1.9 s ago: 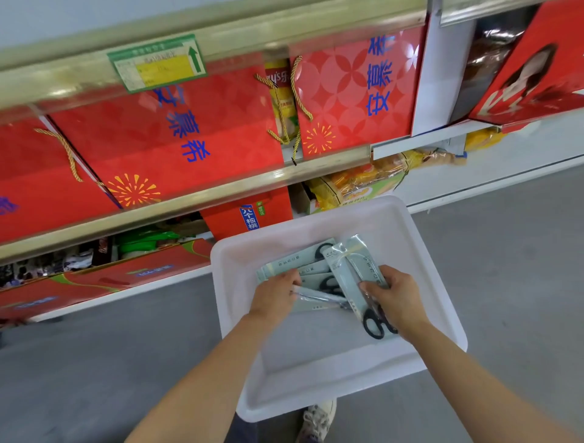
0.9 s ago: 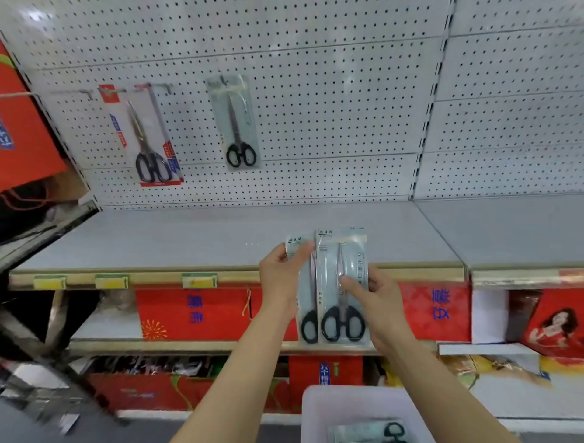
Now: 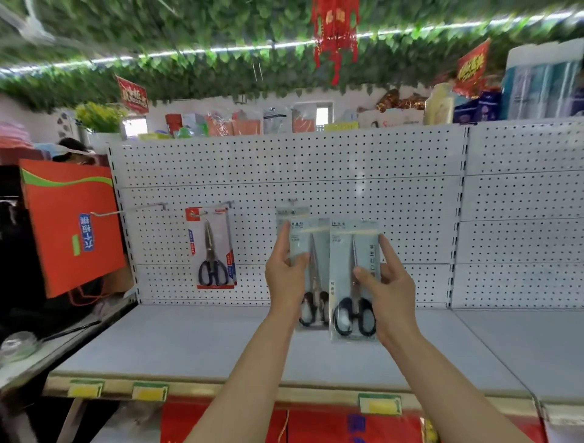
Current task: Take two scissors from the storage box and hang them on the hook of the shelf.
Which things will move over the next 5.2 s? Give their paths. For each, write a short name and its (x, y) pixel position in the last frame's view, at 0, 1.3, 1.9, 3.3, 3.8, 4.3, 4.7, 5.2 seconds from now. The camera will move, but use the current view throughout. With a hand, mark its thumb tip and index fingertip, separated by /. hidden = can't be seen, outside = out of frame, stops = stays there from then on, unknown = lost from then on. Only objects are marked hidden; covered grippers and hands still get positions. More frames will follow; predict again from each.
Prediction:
scissors in pale green pack: (311, 274) (288, 244) hidden hidden hidden hidden hidden hidden
scissors in pale green pack: (355, 279) (314, 267) (301, 255) (291, 240) stops
left hand: (307, 255)/(287, 220) (282, 229)/(272, 209) (293, 225)/(284, 202) (338, 292)/(326, 251) outside outside outside outside
right hand: (355, 269)/(380, 234) (310, 254)/(326, 224) (295, 242)/(312, 218) (367, 300)/(382, 266) outside outside outside outside

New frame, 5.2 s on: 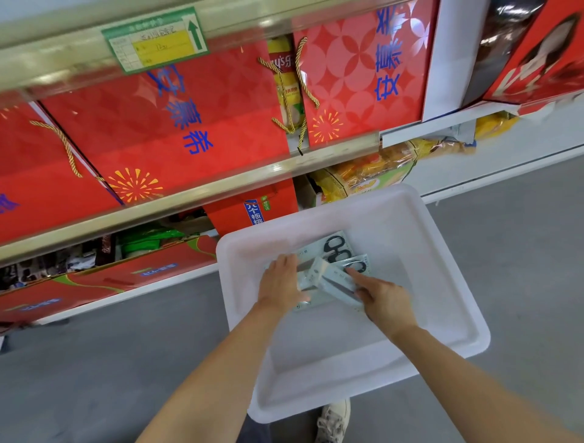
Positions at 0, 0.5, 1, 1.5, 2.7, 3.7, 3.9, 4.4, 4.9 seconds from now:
scissors in pale green pack: (310, 300) (310, 267) (257, 236) (70, 101) hidden hidden hidden hidden hidden
scissors in pale green pack: (339, 284) (352, 273) (299, 229) (196, 93) hidden hidden hidden hidden hidden
left hand: (309, 296)/(297, 265) (294, 274)/(292, 268) (213, 168)/(230, 170) outside unknown
right hand: (360, 292)/(348, 269) (371, 273)/(363, 257) (315, 228)/(307, 214) (179, 48)/(166, 8) unknown

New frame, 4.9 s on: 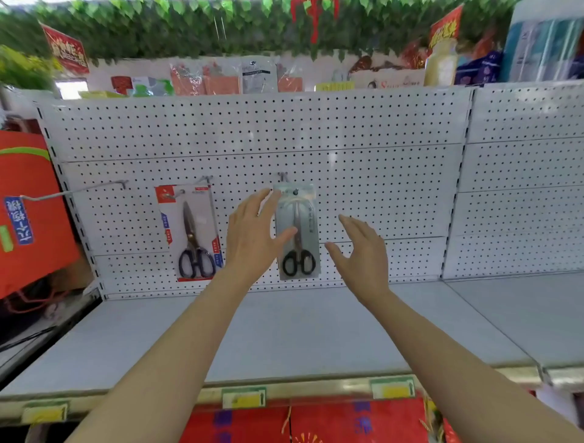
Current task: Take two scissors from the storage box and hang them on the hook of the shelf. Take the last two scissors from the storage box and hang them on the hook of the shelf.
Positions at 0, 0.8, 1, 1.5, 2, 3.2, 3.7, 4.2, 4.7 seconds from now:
scissors in pale green pack: hidden outside outside outside outside outside (346, 389) (301, 269) (303, 238)
scissors in pale green pack: hidden outside outside outside outside outside (405, 391) (355, 283) (356, 258)
left hand: (292, 224)/(275, 187) outside outside outside outside outside (338, 340)/(335, 335) (298, 225)/(275, 195) (298, 198)/(276, 175)
right hand: (328, 241)/(339, 216) outside outside outside outside outside (418, 387)/(427, 350) (362, 282)/(381, 252) (360, 254)/(380, 227)

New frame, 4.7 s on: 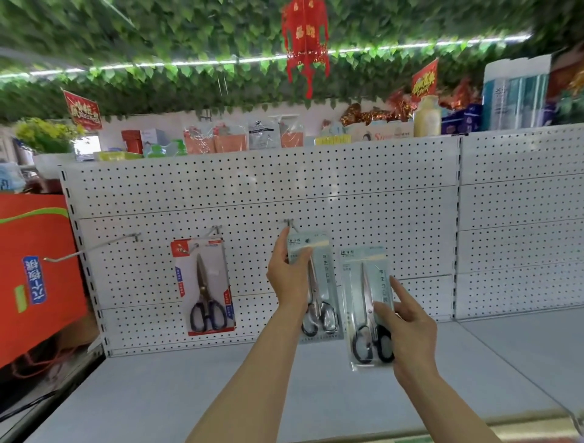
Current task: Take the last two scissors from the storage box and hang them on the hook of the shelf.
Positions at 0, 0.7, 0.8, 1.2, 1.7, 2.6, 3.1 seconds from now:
scissors in pale green pack: (315, 288) (306, 275) (304, 275) (290, 278) hidden hidden hidden
scissors in pale green pack: (369, 306) (347, 298) (341, 297) (313, 284) (307, 278) stops
left hand: (309, 249)/(287, 227) (303, 243)/(285, 227) (301, 245)/(283, 227) (305, 250)/(294, 223) (310, 263)/(298, 230) (309, 277)/(276, 250) (310, 281)/(293, 262)
right hand: (373, 303)/(390, 275) (354, 294)/(367, 267) (347, 293)/(359, 266) (319, 282)/(331, 255) (315, 280)/(325, 258) (314, 281)/(327, 259) (313, 284)/(314, 265)

